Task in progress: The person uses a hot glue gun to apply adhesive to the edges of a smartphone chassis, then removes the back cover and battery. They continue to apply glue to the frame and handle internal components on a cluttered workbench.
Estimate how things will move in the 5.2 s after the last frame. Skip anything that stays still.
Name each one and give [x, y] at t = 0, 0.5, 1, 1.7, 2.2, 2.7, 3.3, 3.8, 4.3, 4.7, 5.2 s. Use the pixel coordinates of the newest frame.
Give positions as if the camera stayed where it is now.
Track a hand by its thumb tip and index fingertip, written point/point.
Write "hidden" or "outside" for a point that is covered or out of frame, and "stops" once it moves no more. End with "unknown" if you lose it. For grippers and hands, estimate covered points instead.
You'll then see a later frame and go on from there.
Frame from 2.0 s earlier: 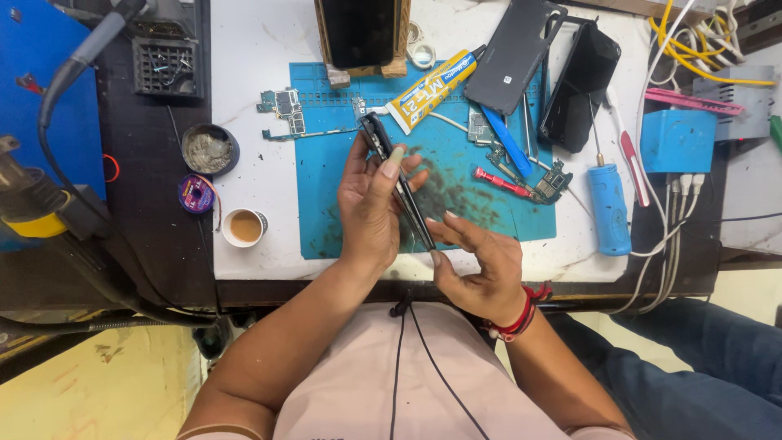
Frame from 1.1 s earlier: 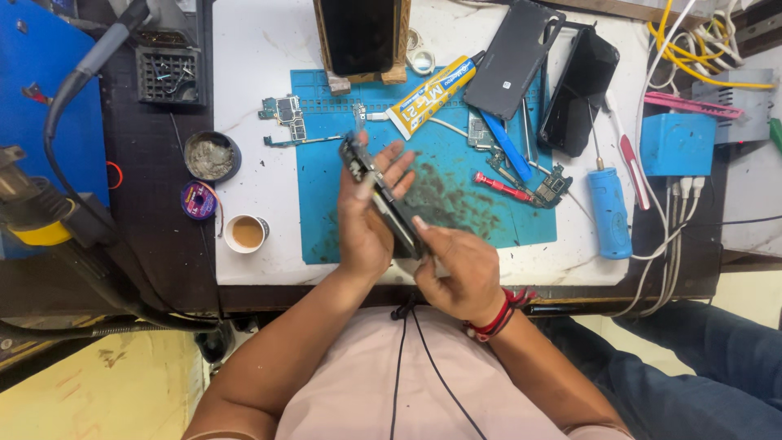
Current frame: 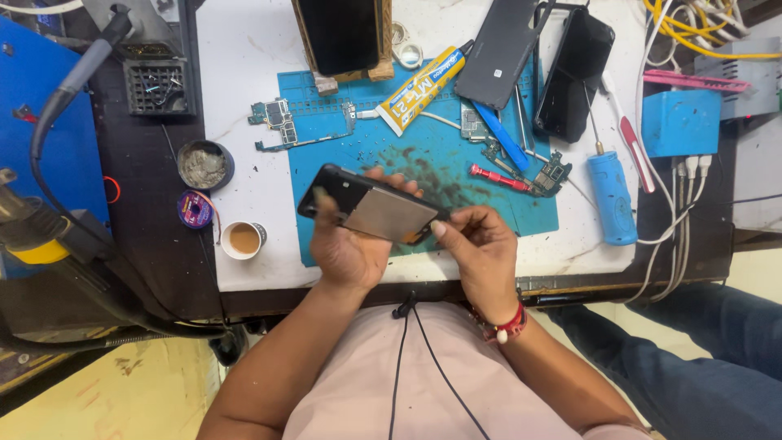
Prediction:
smartphone chassis with screen: [370, 205] [373, 207] [373, 208] [373, 193] [357, 209] [360, 209] [381, 217] [367, 205] [371, 221] [363, 223] [369, 232]
black phone inner back frame: [370, 205] [372, 208] [374, 209] [374, 194] [366, 200] [363, 207] [383, 217] [370, 206] [390, 202] [379, 199] [359, 185]
left hand: [313, 197]/[376, 171] [371, 199]/[376, 183] [385, 203]/[385, 189] [299, 191]/[376, 152] [324, 203]/[325, 139] [292, 200]/[325, 141] [315, 172]/[355, 133] [297, 166]/[338, 128] [310, 178]/[346, 145] [314, 195]/[344, 156] [315, 199]/[344, 158]
right hand: [440, 230]/[453, 220] [433, 228]/[451, 221] [431, 228]/[448, 222] [395, 255]/[409, 187] [388, 268]/[402, 212] [380, 274]/[390, 224] [396, 154]/[383, 147] [412, 137]/[409, 126] [403, 242]/[408, 207] [399, 250]/[382, 232] [386, 234]/[365, 211]

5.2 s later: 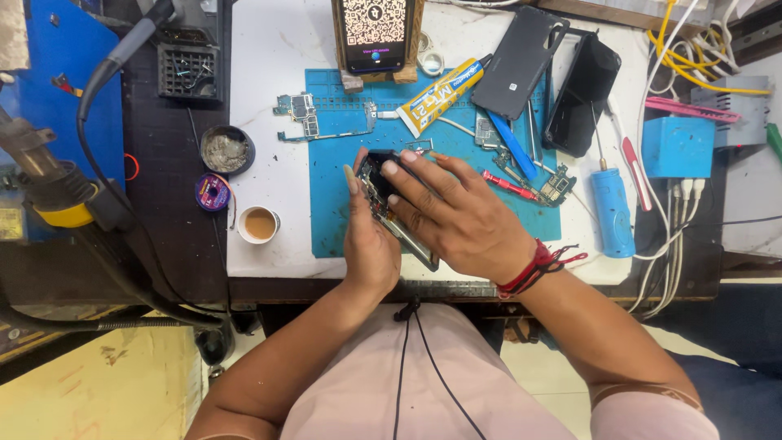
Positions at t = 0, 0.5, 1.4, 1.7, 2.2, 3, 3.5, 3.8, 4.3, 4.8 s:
smartphone chassis with screen: [389, 220] [388, 216] [400, 224] [407, 240] [389, 224] [388, 212] [388, 208] [386, 210] [385, 213] [382, 217]
black phone inner back frame: [382, 175] [382, 172] [504, 113] stops
silver phone battery: hidden hidden [407, 242] [412, 259] [401, 239] [400, 229] [398, 226] [396, 226] [394, 230] [392, 234]
left hand: [341, 183]/[369, 149] [349, 184]/[372, 148] [330, 177]/[403, 161] [349, 186]/[421, 182] [323, 179]/[392, 160] [403, 218]/[406, 172] [387, 231]/[407, 174] [379, 227]/[404, 171] [371, 227]/[405, 180] [368, 233]/[402, 185]
right hand: [410, 219]/[392, 195] [401, 209]/[396, 188] [431, 218]/[432, 198] [425, 231]/[429, 221] [431, 237]/[430, 220] [496, 214]/[506, 207] [472, 252]/[478, 244] [479, 314]/[486, 310] [480, 341]/[487, 337] [489, 344]/[494, 348]

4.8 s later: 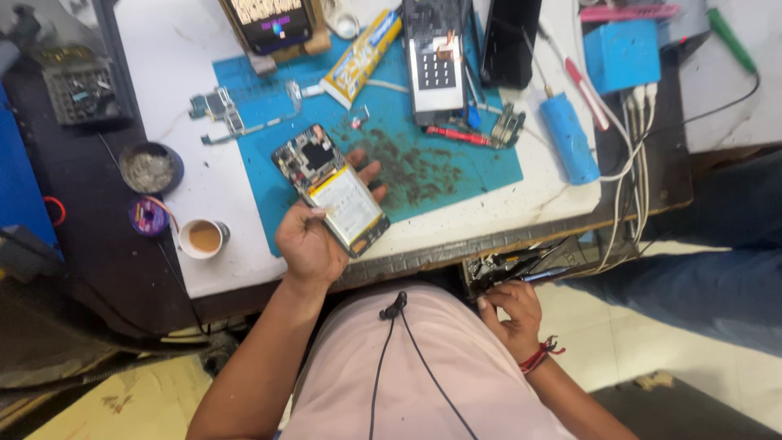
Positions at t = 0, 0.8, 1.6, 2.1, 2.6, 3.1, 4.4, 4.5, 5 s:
smartphone chassis with screen: [331, 191] [332, 187] [333, 185] [332, 183] [335, 182] [327, 184] [312, 170] stops
black phone inner back frame: [435, 57] [435, 57] outside outside stops
silver phone battery: [346, 205] [343, 202] [344, 200] [344, 198] [347, 196] [339, 199] [329, 182] stops
thin metal pry tool: hidden hidden hidden hidden hidden [475, 124] [420, 245] [421, 247] [420, 253]
left hand: [319, 210]/[345, 152] [324, 196]/[345, 142] [333, 205]/[347, 143] [329, 201]/[349, 143] [324, 195]/[350, 140] [262, 170]/[341, 136] [231, 187]/[316, 117] [231, 188]/[316, 118] [242, 194]/[321, 123]
right hand: [480, 296]/[486, 298] [415, 201]/[421, 180] [461, 36]/[480, 33] [456, 101]/[463, 99] [447, 80]/[453, 74] [500, 140]/[506, 125] [376, 240]/[375, 227] stops

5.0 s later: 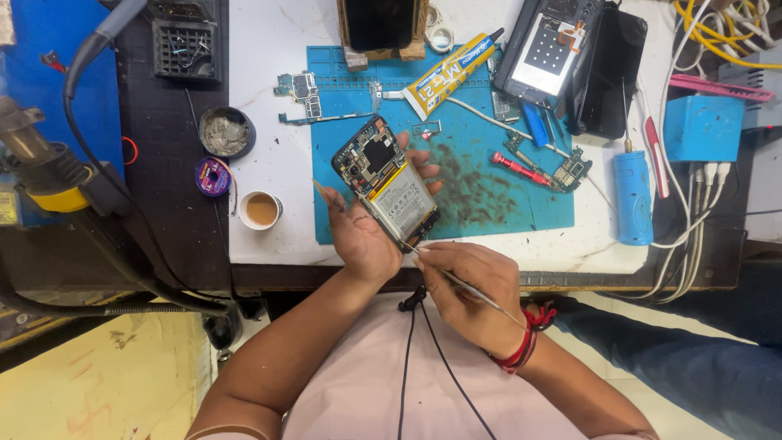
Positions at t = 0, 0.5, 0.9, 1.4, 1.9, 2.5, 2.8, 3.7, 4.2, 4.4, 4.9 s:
smartphone chassis with screen: [385, 183] [378, 191] [374, 187] [387, 196] [397, 210] [377, 208] [383, 205] [414, 218] [414, 218] [398, 205] [414, 195]
silver phone battery: [402, 200] [395, 204] [394, 196] [408, 207] [433, 199] [448, 176] [458, 177] [517, 134] stops
thin metal pry tool: [467, 287] [481, 279] [461, 320] [492, 283] [479, 311] [479, 200] [462, 213] [411, 256] [421, 277] [434, 328] [431, 302]
left hand: [315, 190]/[399, 138] [341, 190]/[375, 142] [338, 190]/[359, 144] [371, 203]/[367, 157] [386, 207]/[379, 177] [339, 192]/[379, 157] [323, 190]/[392, 151] [351, 182]/[439, 175] [365, 183]/[432, 174] [349, 160]/[429, 150] [344, 156]/[409, 143]
right hand: [425, 267]/[427, 255] [435, 269]/[427, 252] [440, 276]/[430, 258] [458, 261]/[451, 252] [461, 258]/[449, 246] [487, 203]/[481, 181] [468, 189]/[474, 153] [415, 226]/[416, 207] [435, 256]/[437, 244] [433, 305]/[437, 294] [450, 248]/[450, 246]

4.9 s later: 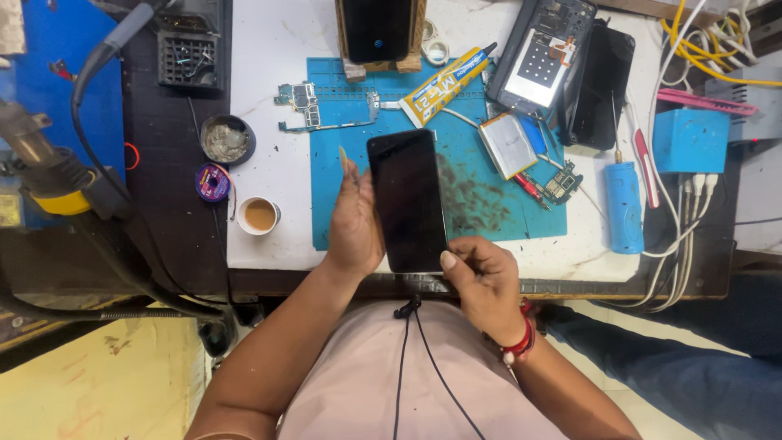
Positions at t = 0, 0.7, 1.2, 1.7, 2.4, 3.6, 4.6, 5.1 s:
smartphone chassis with screen: [408, 202] [421, 249] [423, 263] [436, 278] [444, 282] [470, 223] [461, 246] [449, 249]
thin metal pry tool: [423, 306] [418, 264] [420, 272] [442, 302] [484, 233] [474, 267] [487, 314] [477, 324]
left hand: [340, 163]/[404, 151] [402, 225]/[411, 193] [416, 247]/[412, 208] [423, 231]/[469, 259] [433, 234]/[481, 253] [479, 257]/[468, 217] [480, 262]/[463, 248] [481, 275]/[436, 242]
right hand: [444, 254]/[443, 252] [433, 218]/[424, 199] [441, 228]/[428, 208] [453, 244]/[447, 227] [466, 232]/[466, 229] [484, 227]/[499, 219] [498, 262]/[499, 256] [489, 270]/[494, 264]

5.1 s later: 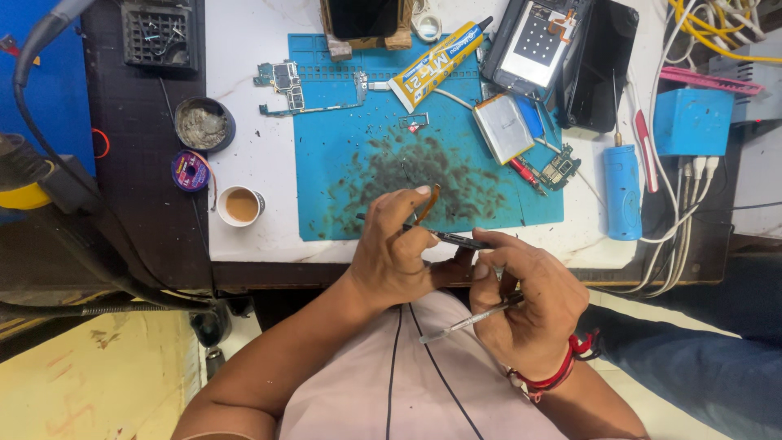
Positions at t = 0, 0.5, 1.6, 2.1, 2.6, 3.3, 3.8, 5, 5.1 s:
smartphone chassis with screen: [442, 240] [442, 243] [420, 223] [426, 202] [427, 200] [432, 202] stops
thin metal pry tool: [472, 319] [469, 325] [473, 128] stops
clear plastic sheet: hidden hidden hidden hidden hidden [494, 275] [468, 272] stops
left hand: [476, 266]/[428, 233] [472, 264]/[431, 243] [449, 239]/[430, 226] [448, 208]/[439, 209] [447, 203]/[440, 204] [447, 204]/[445, 201] [444, 205]/[445, 204] [444, 210]/[446, 207] [443, 212]/[447, 208]
right hand: [484, 263]/[490, 256] [471, 267]/[486, 261] [519, 159]/[529, 147] unknown

